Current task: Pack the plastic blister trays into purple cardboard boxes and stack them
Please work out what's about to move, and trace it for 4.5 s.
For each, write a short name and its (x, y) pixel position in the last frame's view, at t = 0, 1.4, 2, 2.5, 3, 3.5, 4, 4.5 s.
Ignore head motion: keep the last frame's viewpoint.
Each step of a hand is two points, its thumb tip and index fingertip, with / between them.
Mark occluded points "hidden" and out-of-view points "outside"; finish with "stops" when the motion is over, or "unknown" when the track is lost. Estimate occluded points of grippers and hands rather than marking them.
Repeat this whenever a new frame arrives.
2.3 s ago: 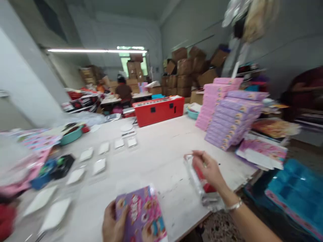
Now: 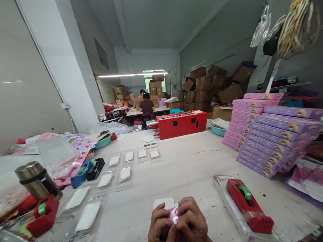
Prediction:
purple cardboard box: (173, 218) hidden (149, 224) (154, 225) (163, 232) (170, 229) (160, 230) (167, 227)
clear blister tray with white contents: (154, 154) (152, 154) (176, 169) outside hidden hidden hidden hidden
right hand: (180, 218)/(180, 227) (148, 159)/(155, 150) (181, 181)/(177, 171) outside outside outside/(196, 221) (175, 222)/(172, 199) (182, 227)/(180, 209)

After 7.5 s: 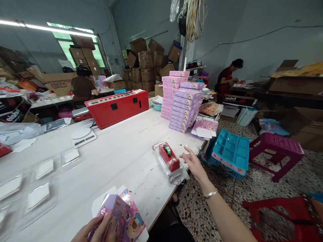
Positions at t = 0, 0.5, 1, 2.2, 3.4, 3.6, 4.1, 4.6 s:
purple cardboard box: hidden hidden (108, 226) (107, 212) (104, 228) (106, 226) (109, 228) (106, 229)
right hand: (183, 154)/(182, 150) (175, 157)/(180, 147) (186, 168)/(193, 153) (121, 195)/(130, 157) (109, 232)/(93, 226) (115, 225)/(102, 211) (147, 170)/(138, 158) (124, 236)/(99, 227)

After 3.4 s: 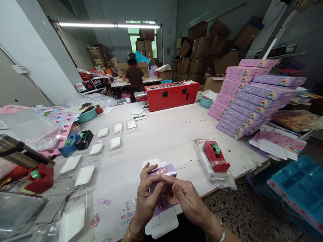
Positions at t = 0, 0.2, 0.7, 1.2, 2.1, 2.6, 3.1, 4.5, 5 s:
purple cardboard box: (163, 180) (162, 180) (162, 182) (163, 181) (164, 183) (165, 176) (163, 180) (205, 137) (290, 72)
left hand: (161, 183)/(162, 181) (160, 182)/(160, 187) (158, 184)/(161, 185) (153, 189)/(163, 177) (162, 186)/(163, 192) (167, 189)/(171, 189) (163, 189)/(151, 171) unknown
right hand: (172, 184)/(157, 175) (171, 184)/(162, 169) (201, 156)/(198, 142) (174, 195)/(162, 178) (196, 137)/(188, 133) (169, 182)/(167, 186) (175, 177)/(171, 164) (218, 143)/(213, 138) (311, 66)/(316, 67)

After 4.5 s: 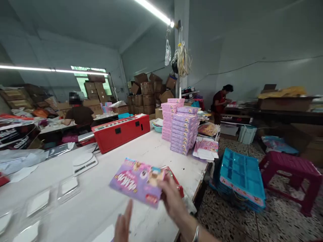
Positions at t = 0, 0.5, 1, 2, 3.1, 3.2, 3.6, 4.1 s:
purple cardboard box: (138, 182) (185, 109) (162, 121) stops
right hand: (158, 176)/(158, 170) (193, 104)/(196, 104) (156, 183)/(157, 177) outside outside outside outside outside/(115, 240)

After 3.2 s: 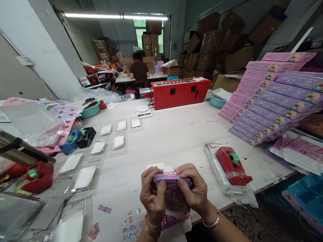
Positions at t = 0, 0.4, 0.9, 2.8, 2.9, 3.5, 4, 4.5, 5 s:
purple cardboard box: (173, 185) (172, 187) (165, 185) hidden (149, 186) (149, 181) (154, 188) (153, 185) (139, 184)
clear blister tray with white contents: (119, 142) (119, 142) (119, 142) (140, 139) (156, 140) (179, 204) hidden hidden hidden
left hand: (161, 181)/(154, 172) (165, 184)/(164, 190) (131, 175)/(127, 167) unknown
right hand: (181, 180)/(180, 180) (180, 192)/(179, 190) (180, 198)/(176, 177) (142, 150)/(141, 144) (161, 154)/(156, 144) (200, 230)/(180, 215) (177, 220)/(168, 195) (174, 198)/(169, 192) (162, 203)/(167, 168)

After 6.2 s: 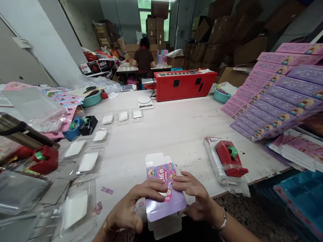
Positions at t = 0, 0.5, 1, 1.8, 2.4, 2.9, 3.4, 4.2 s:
purple cardboard box: (165, 195) (166, 187) (165, 184) (163, 179) hidden hidden (167, 182) (159, 174)
left hand: (150, 222)/(164, 200) (157, 201)/(169, 196) (157, 202)/(165, 201) (157, 180)/(166, 181) unknown
right hand: (176, 213)/(180, 195) (174, 201)/(170, 194) (171, 208)/(171, 200) (240, 171)/(234, 164) (244, 164)/(236, 170) (243, 160)/(240, 154) (252, 179)/(264, 165) (171, 169)/(189, 155)

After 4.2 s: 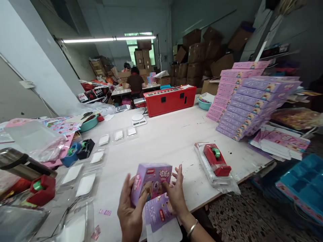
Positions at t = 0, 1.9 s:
purple cardboard box: (152, 182) (309, 52)
right hand: (164, 177)/(179, 161) outside

